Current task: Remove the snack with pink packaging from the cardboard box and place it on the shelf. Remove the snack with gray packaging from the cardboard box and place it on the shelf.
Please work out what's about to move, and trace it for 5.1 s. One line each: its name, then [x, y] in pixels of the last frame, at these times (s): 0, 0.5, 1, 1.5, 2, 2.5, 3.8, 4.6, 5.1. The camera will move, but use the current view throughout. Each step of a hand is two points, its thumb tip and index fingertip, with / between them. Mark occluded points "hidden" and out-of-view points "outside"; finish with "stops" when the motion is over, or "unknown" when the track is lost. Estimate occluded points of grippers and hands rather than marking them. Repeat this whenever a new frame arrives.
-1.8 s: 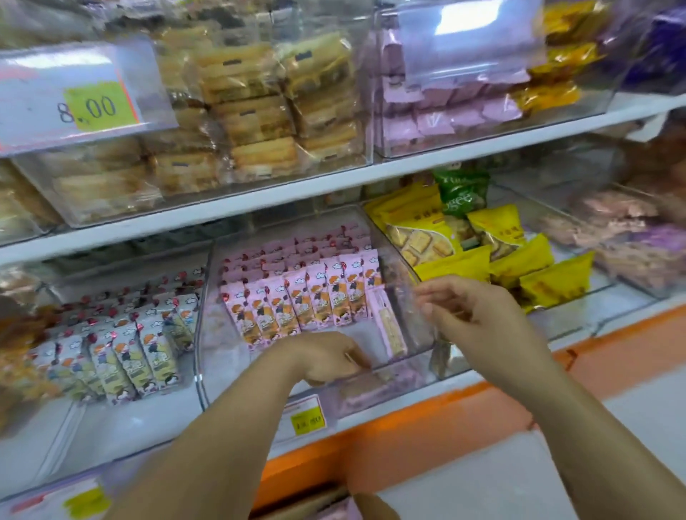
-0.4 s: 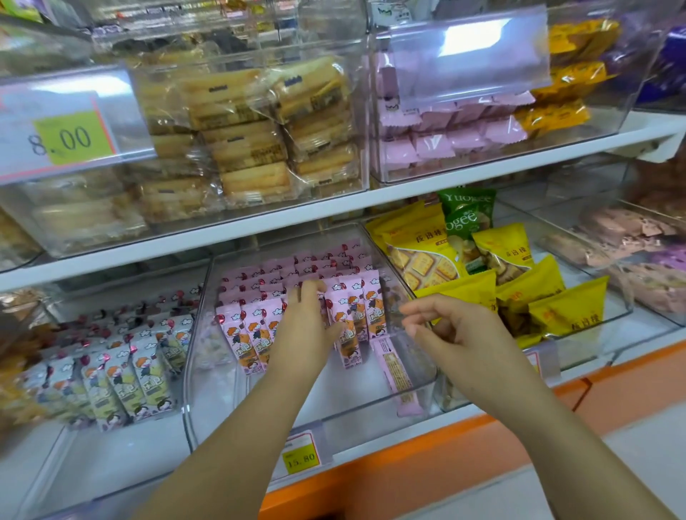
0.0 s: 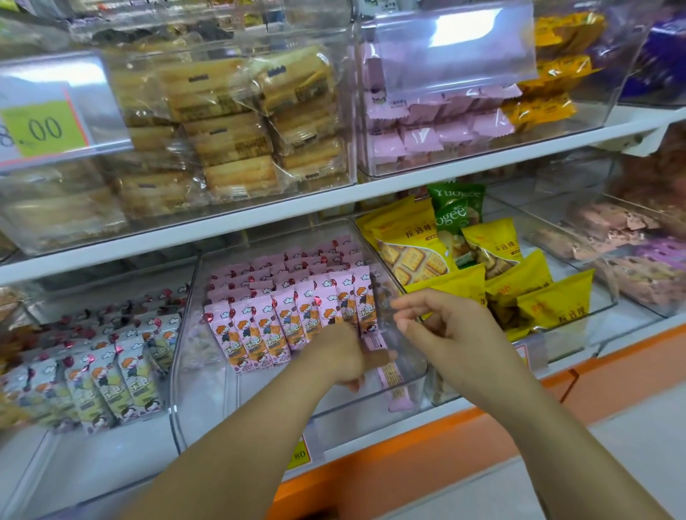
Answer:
pink snack bar: [388, 370] [393, 370] [370, 357] [365, 322] [342, 286] [372, 314] stops
left hand: [395, 351]/[365, 374] [375, 370]/[393, 348] [375, 376]/[365, 366] [367, 344]/[356, 324] [338, 284]/[327, 262] [376, 301]/[367, 265] outside outside outside
right hand: [399, 318]/[385, 304] [400, 318]/[386, 304] [402, 315]/[388, 303] [386, 310]/[386, 250] [401, 306]/[408, 278] [399, 317]/[403, 296] outside outside outside

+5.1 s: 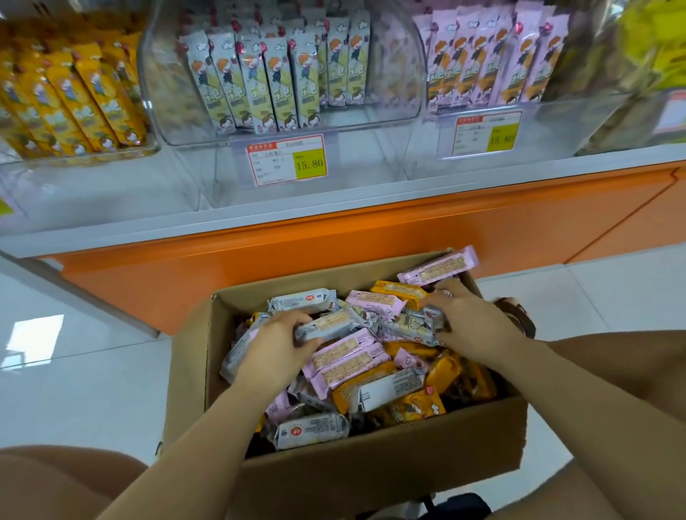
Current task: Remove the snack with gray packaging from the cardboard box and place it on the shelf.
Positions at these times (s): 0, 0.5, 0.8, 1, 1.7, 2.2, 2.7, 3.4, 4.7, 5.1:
gray snack bar: [328, 326] [323, 316] [328, 313] [337, 313] [352, 310] [365, 307] [371, 299] [371, 288] outside [214, 10]
gray snack bar: hidden [402, 321] [385, 323] [385, 330] [389, 336] [385, 333] [393, 331] [397, 320] [305, 49] [303, 54]
left hand: [319, 334]/[310, 313] [319, 331]/[309, 316] [326, 326]/[314, 312] [337, 326]/[321, 314] [358, 329]/[335, 323] [375, 335]/[352, 329] [384, 324]/[370, 308] [374, 306]/[362, 274] [255, 26]/[252, 4] [285, 82]/[275, 83]
right hand: [437, 329]/[419, 300] [396, 289]/[398, 289] [418, 329]/[416, 312] [402, 358]/[400, 303] [398, 368]/[400, 303] [376, 359]/[379, 306] [368, 362]/[378, 291] [361, 342]/[379, 295] [260, 97]/[266, 50] [275, 123]/[270, 49]

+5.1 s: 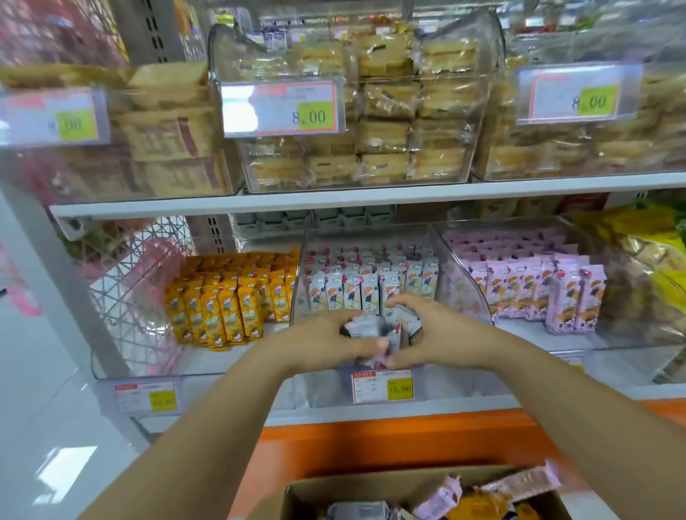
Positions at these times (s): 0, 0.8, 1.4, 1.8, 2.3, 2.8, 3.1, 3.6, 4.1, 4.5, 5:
gray snack bar: [366, 327] [396, 310] [397, 284] [406, 272] [471, 290] [460, 283] [446, 276] [431, 287] [430, 293] [431, 291] [436, 274]
gray snack bar: [404, 319] [443, 326] [470, 286] [474, 288] [498, 296] [479, 288] [459, 283] [443, 287] [441, 282] [450, 336] [450, 336]
left hand: [392, 340]/[377, 324] [390, 307]/[393, 300] [373, 265]/[367, 275] [379, 284]/[380, 271] [431, 313]/[443, 290] [460, 302]/[452, 262] [447, 292]/[452, 264] [432, 284]/[425, 260] [424, 291]/[430, 266] [415, 283]/[428, 265] [428, 321]/[441, 322]
right hand: [379, 362]/[376, 303] [432, 333]/[422, 323] [463, 298]/[465, 269] [468, 290]/[475, 288] [471, 288]/[475, 273] [445, 303]/[443, 272] [451, 303]/[460, 261] [462, 314]/[464, 284] [461, 315]/[462, 284] stops

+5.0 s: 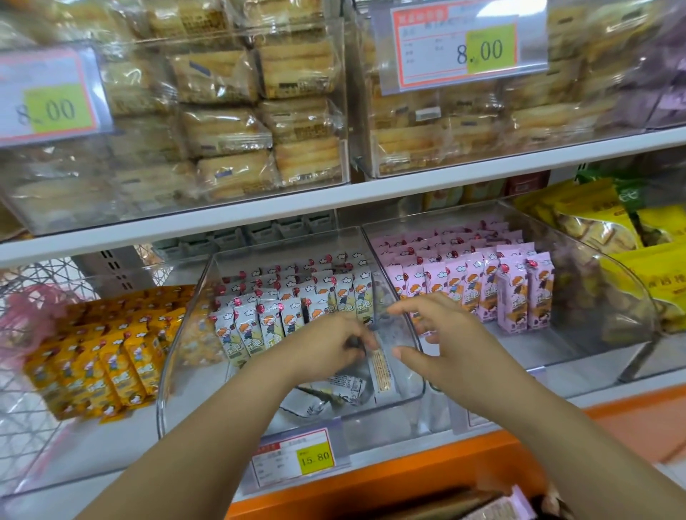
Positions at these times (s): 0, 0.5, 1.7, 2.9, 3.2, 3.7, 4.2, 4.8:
gray snack bar: [345, 297] [345, 297] [345, 297] [353, 320] [354, 322] [344, 318] [344, 318] hidden
gray snack bar: [381, 372] [382, 374] [364, 310] [369, 311] [372, 316] [364, 313] [364, 313] hidden
gray snack bar: [334, 387] [334, 387] [334, 387] [334, 387] [334, 387] [334, 387] [328, 387] [331, 351]
left hand: [361, 349]/[377, 346] [373, 369]/[394, 350] [359, 298]/[365, 262] [366, 295]/[360, 272] [365, 301]/[359, 282] [366, 303]/[356, 262] [232, 349]/[241, 331] [206, 371]/[215, 355]
right hand: [387, 345]/[377, 307] [387, 349]/[378, 308] [385, 350]/[379, 308] [388, 349]/[377, 303] [387, 349]/[378, 305] [386, 347]/[377, 302] [322, 359]/[315, 342] [313, 343]/[314, 323]

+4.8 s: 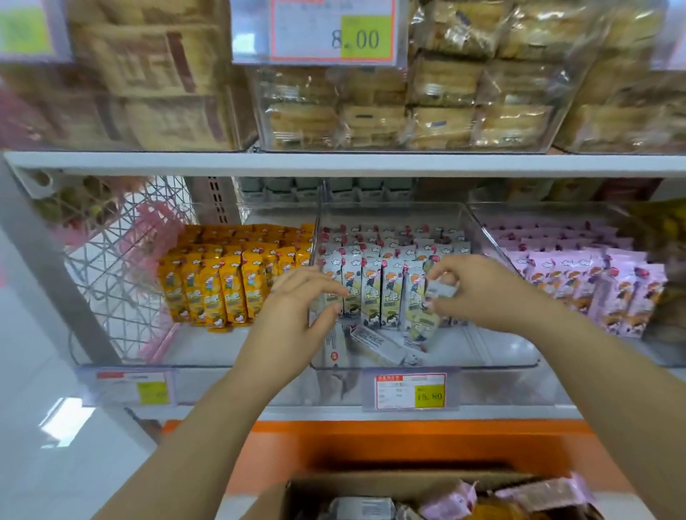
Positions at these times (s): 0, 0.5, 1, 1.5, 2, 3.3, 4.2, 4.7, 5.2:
gray snack bar: [429, 313] [450, 290] [453, 280] [446, 299] [427, 291] [433, 283] [393, 283] stops
gray snack bar: [381, 345] [381, 345] [381, 345] [381, 345] [381, 345] [381, 345] [372, 345] [404, 318] [427, 283]
left hand: [335, 303]/[345, 292] [373, 265]/[385, 250] [458, 273]/[447, 243] [378, 298]/[389, 296] [370, 288]/[383, 284] [401, 273]/[407, 255] [349, 277]/[362, 263] [371, 289]/[381, 264] [433, 273]/[422, 253]
right hand: [427, 300]/[428, 283] [452, 272]/[443, 249] [469, 288]/[475, 255] [456, 291]/[440, 257] [434, 292]/[424, 261] [443, 281]/[432, 250] [383, 360]/[407, 351] [427, 307]/[412, 294] [518, 285]/[521, 247]

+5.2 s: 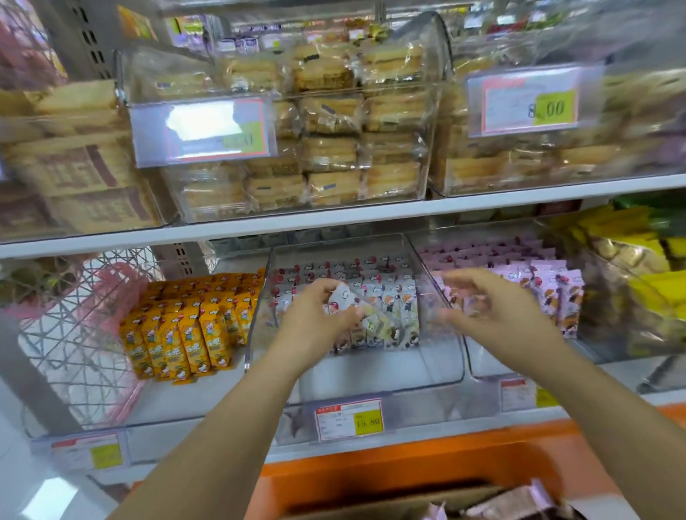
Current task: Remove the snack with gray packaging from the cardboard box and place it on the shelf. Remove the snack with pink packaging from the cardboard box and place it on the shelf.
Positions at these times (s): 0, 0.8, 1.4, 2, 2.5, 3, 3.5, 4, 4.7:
gray snack bar: [361, 314] [415, 328] stops
gray snack bar: hidden hidden [291, 388] [293, 373] [375, 340] [396, 331] stops
left hand: [363, 305]/[353, 288] [394, 308]/[396, 290] [239, 348]/[251, 336] [236, 350]/[248, 341] [371, 319]/[359, 307] [393, 312]/[383, 299] [383, 341]/[390, 327] outside outside
right hand: [432, 308]/[432, 274] [442, 320]/[432, 291] [297, 372]/[276, 377] [285, 384]/[284, 366] [407, 313]/[405, 286] [438, 328]/[430, 291] [448, 387]/[438, 375] outside outside

